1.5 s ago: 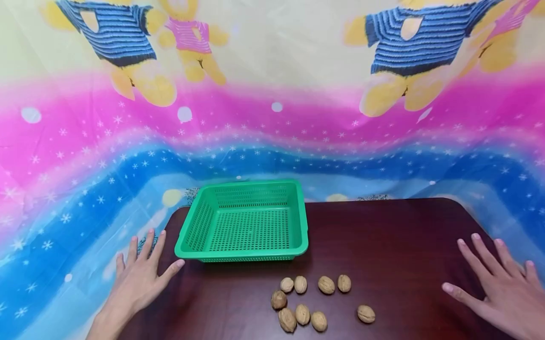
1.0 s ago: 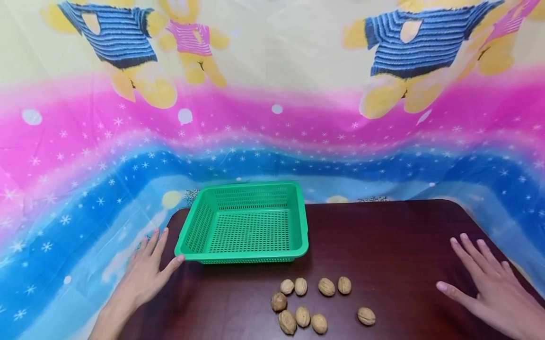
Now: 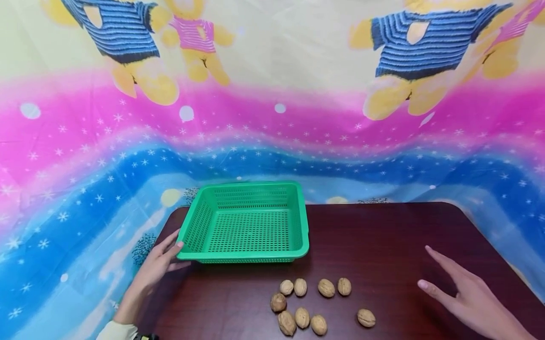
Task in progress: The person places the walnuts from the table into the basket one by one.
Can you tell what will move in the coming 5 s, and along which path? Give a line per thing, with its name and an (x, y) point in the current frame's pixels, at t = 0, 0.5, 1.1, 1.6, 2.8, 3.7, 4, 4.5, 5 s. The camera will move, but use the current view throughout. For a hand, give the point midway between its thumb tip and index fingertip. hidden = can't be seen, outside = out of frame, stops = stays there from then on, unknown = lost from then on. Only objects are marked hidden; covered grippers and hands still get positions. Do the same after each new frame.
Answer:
green plastic basket: (246, 224) (260, 223) (288, 222) (307, 221) (317, 223) stops
tan walnut: (366, 318) (366, 318) (366, 318) (366, 318) (364, 314) (346, 270) (350, 251) (343, 230) (341, 229)
left hand: (182, 234) (198, 233) (227, 230) (246, 228) (256, 229) stops
right hand: (426, 262) (413, 269) (400, 274) (388, 285) (364, 317) (348, 272) (351, 253) (346, 231) (344, 229)

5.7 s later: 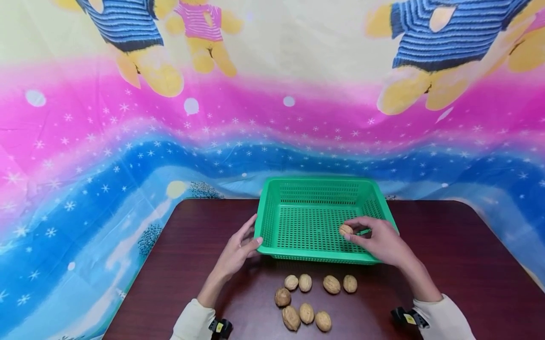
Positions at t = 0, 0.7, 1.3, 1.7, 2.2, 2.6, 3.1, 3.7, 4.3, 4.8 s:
tan walnut: (346, 230) (344, 252) stops
tan walnut: (324, 321) (324, 321) (324, 321) (324, 321) (324, 321) (323, 321) (323, 318) (330, 287) (348, 248) (348, 232)
right hand: (347, 232) (349, 229) (338, 258) (326, 299) (325, 319) (324, 325) (323, 321) (333, 288) (351, 248) (351, 232)

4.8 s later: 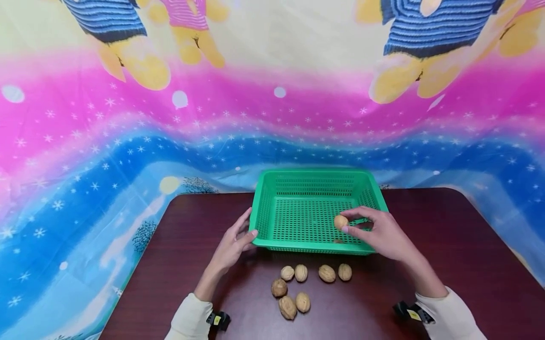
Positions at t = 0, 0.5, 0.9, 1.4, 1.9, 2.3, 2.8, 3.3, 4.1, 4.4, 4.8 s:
tan walnut: (341, 223) (340, 218) (340, 219) (321, 198) stops
right hand: (345, 223) (343, 219) (343, 220) (343, 218) (343, 215) (342, 220) (316, 259) (304, 287) (302, 308) (303, 307) (301, 301)

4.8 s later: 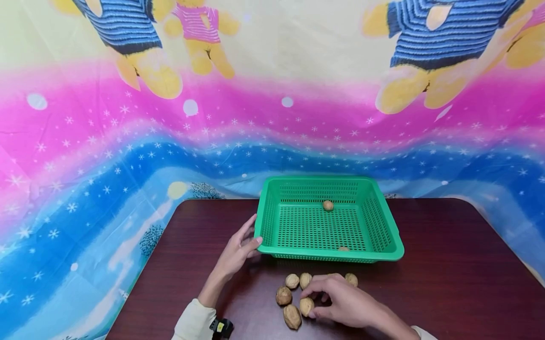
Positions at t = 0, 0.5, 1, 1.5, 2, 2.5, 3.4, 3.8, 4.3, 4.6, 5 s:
tan walnut: (307, 307) (314, 290) (330, 268) (341, 249) (348, 234) (349, 230) (341, 207) stops
right hand: (306, 309) (314, 293) (331, 271) (343, 249) (351, 234) (352, 231) (362, 235) (359, 257) (330, 290) (299, 310) (289, 318)

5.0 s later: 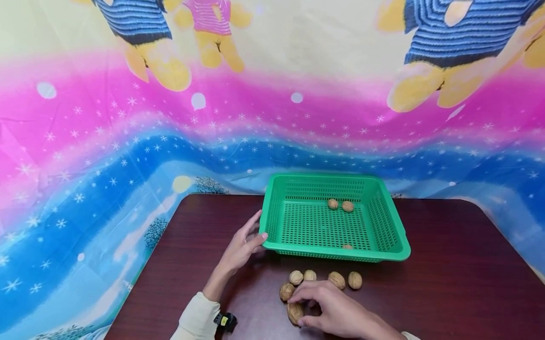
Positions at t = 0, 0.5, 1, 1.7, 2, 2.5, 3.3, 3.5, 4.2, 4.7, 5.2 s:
large oblong walnut: (295, 313) (295, 315) (295, 315) (308, 298) (323, 275) (341, 260) (368, 234) (367, 232) (364, 230) (363, 233) (371, 248)
right hand: (294, 315) (296, 315) (297, 316) (310, 300) (326, 279) (345, 263) (374, 236) (374, 234) stops

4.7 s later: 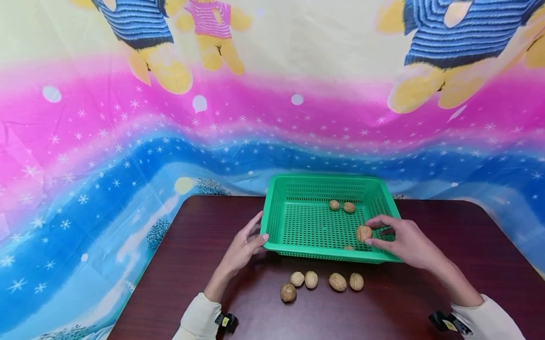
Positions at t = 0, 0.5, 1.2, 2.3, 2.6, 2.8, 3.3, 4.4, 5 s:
large oblong walnut: (364, 234) (372, 249) stops
dark brown walnut: (288, 293) (288, 293) (288, 293) (286, 296) (285, 299) (285, 300) (288, 293) (331, 245) (347, 229)
right hand: (368, 234) (371, 235) (346, 272) (285, 298) (285, 302) (285, 303) (288, 295) (334, 247) (351, 230)

